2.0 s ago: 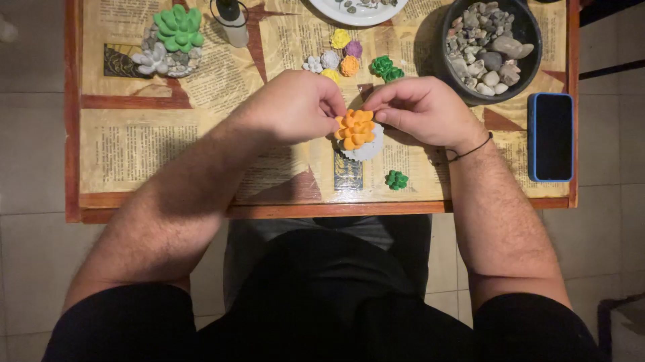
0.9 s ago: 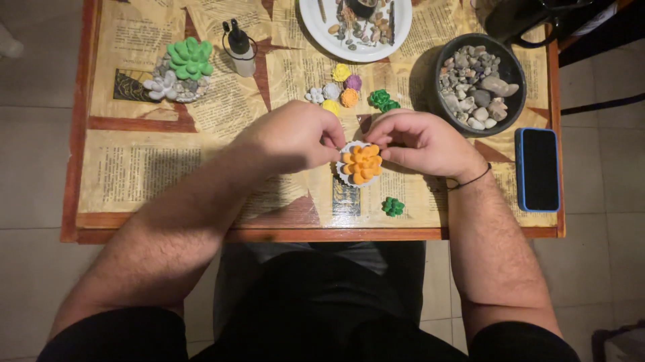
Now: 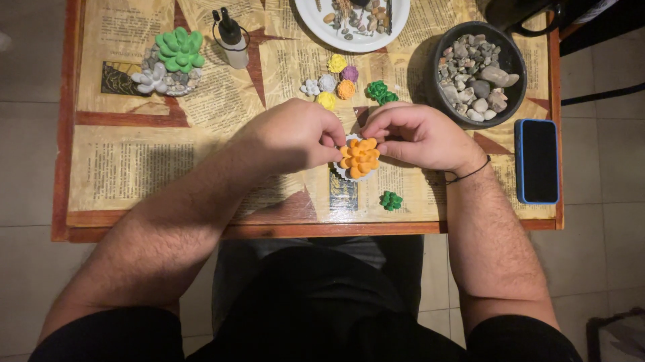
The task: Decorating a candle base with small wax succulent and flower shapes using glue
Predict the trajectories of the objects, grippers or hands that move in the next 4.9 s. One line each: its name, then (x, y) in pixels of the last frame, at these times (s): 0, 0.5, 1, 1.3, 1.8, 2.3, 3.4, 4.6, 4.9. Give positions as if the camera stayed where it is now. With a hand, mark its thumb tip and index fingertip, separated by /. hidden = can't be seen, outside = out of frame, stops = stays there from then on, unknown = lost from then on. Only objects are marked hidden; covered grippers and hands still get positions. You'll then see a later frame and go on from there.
white scalloped candle base: (353, 165) (353, 165) (353, 165) (353, 165) (359, 163) (361, 160) (366, 163) (380, 167) (375, 175)
left hand: (338, 161)/(340, 151) (329, 154)/(331, 150) (318, 143)/(328, 142) (326, 144)/(328, 137) (332, 176)/(335, 139) (339, 174)/(340, 144) (356, 186)/(348, 152) (362, 176)/(342, 143) (358, 188)/(351, 147)
right hand: (372, 151)/(362, 137) (370, 149)/(362, 137) (371, 140)/(361, 128) (367, 138)/(360, 126) (367, 160)/(357, 133) (362, 156)/(353, 127) (381, 171)/(349, 138) (388, 168)/(356, 142) (383, 187)/(353, 142)

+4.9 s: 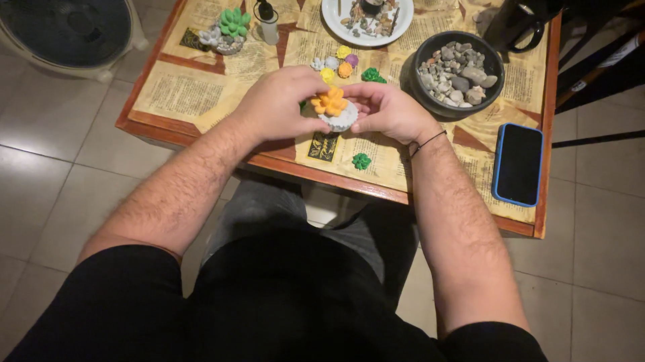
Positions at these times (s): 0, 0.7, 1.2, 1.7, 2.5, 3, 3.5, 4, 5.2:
large orange wax succulent: (330, 103) (336, 103) (336, 98) (347, 89) stops
small orange wax flower: (345, 69) (345, 69) (345, 69) (345, 69) (360, 45) (369, 102) (363, 103) stops
left hand: (329, 129)/(329, 94) (324, 124)/(337, 95) (330, 127)/(316, 86) (328, 75)/(340, 62) (362, 56)/(373, 41) (361, 84)/(364, 71) (344, 93)/(348, 84) (344, 93)/(348, 85) (317, 56)/(333, 58)
right hand: (350, 133)/(334, 94) (344, 143)/(350, 103) (349, 129)/(350, 95) (370, 123)/(378, 110) (378, 84)/(382, 84) (373, 104)/(378, 98) (368, 102)/(368, 104) (367, 102)/(367, 105) (447, 44)/(439, 44)

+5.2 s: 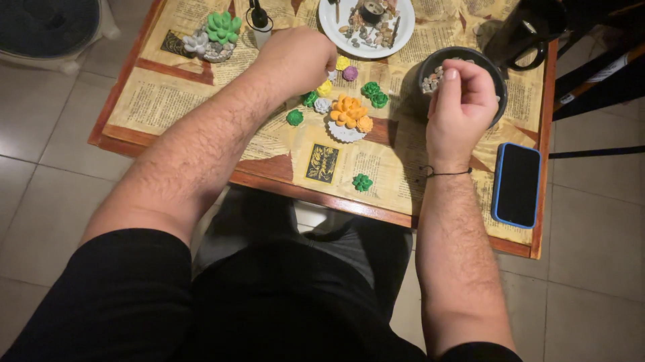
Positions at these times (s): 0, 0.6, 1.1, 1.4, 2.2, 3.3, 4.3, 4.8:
small white wax succulent: hidden hidden hidden (317, 75) (337, 138) (281, 125) stops
small green wax succulent: (362, 182) (362, 182) (362, 182) (362, 182) (362, 182) (362, 182) (352, 172) (333, 138)
left hand: (314, 72)/(330, 73) (313, 77)/(333, 74) (297, 65)/(313, 71) (300, 72)/(325, 69) (336, 147)/(335, 135) (280, 134)/(276, 125) (356, 183)/(355, 166) (338, 148)/(328, 131)

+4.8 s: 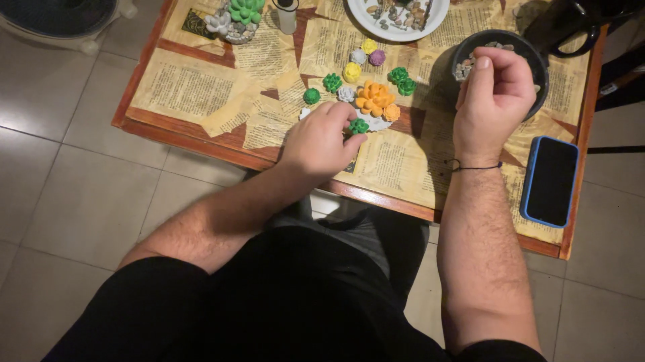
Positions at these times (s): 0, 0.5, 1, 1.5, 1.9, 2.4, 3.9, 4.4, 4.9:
small orange wax flower: (391, 113) (391, 113) (390, 110) (406, 125) hidden hidden (402, 127) stops
small green wax succulent: (358, 127) (364, 120) (364, 121) (363, 124) (374, 132) (394, 116) (389, 110) stops
left hand: (362, 137)/(352, 119) (370, 133)/(355, 117) (364, 138)/(352, 116) (361, 135)/(355, 121) (371, 145)/(364, 132) (364, 123)/(364, 98) (356, 118)/(375, 82) (361, 114)/(375, 87) (360, 112)/(375, 84)
right hand: (486, 57)/(478, 58) (446, 73)/(437, 70) (391, 123)/(396, 91) (406, 135)/(406, 116) (377, 158)/(378, 129) (394, 127)/(401, 110) (390, 119)/(394, 104) (389, 118)/(393, 99) (390, 116)/(392, 96)

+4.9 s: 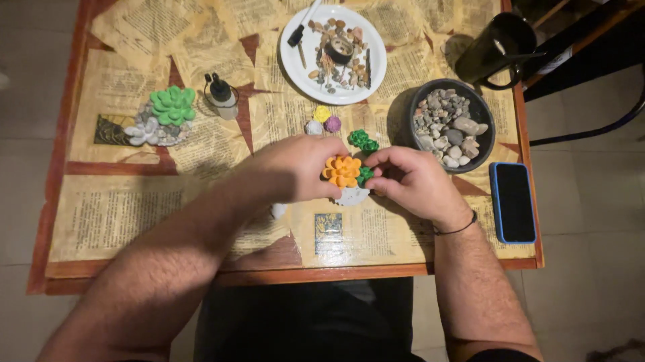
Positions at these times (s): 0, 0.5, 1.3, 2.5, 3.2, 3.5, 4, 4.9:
small green wax rosette: (369, 146) (369, 146) (369, 146) (369, 146) (369, 146) (369, 146) (369, 146) (386, 183)
left hand: (341, 196)/(344, 158) (333, 173)/(346, 153) (333, 180)/(344, 159) (301, 128)/(310, 128) (278, 175)/(272, 179) (283, 161)/(296, 156) (294, 160)/(290, 151) (323, 146)/(334, 147)
right hand: (367, 186)/(365, 166) (369, 180)/(368, 168) (365, 179)/(369, 174) (371, 178)/(373, 172) (409, 145)/(409, 148) (420, 141)/(418, 144) (414, 141)/(409, 134) (384, 187)/(394, 173)

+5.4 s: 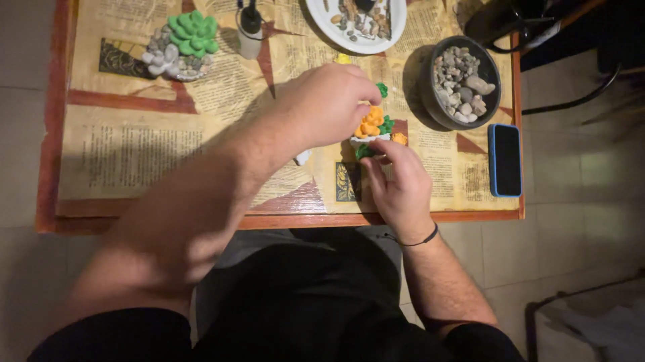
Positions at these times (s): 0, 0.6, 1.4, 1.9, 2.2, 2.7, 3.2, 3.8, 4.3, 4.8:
small green wax rosette: (364, 151) (358, 144) (357, 147) (359, 146) (355, 145) (362, 146) (365, 149) (367, 143) (372, 140) (364, 144)
left hand: (368, 106)/(378, 104) (363, 118)/(369, 122) (365, 129)/(368, 121) (355, 151)/(351, 139) (352, 147)/(347, 140) (361, 151)/(350, 144) (360, 152)/(352, 146) (360, 124)/(363, 115) (359, 126)/(358, 118) (359, 126)/(359, 120)
right hand: (366, 157)/(376, 143) (359, 147)/(368, 134) (371, 154)/(382, 144) (381, 162)/(387, 151) (383, 162)/(383, 152) (382, 161)/(383, 152) (360, 163)/(377, 144) (368, 154)/(380, 143) (372, 151)/(386, 143) (361, 155)/(377, 152)

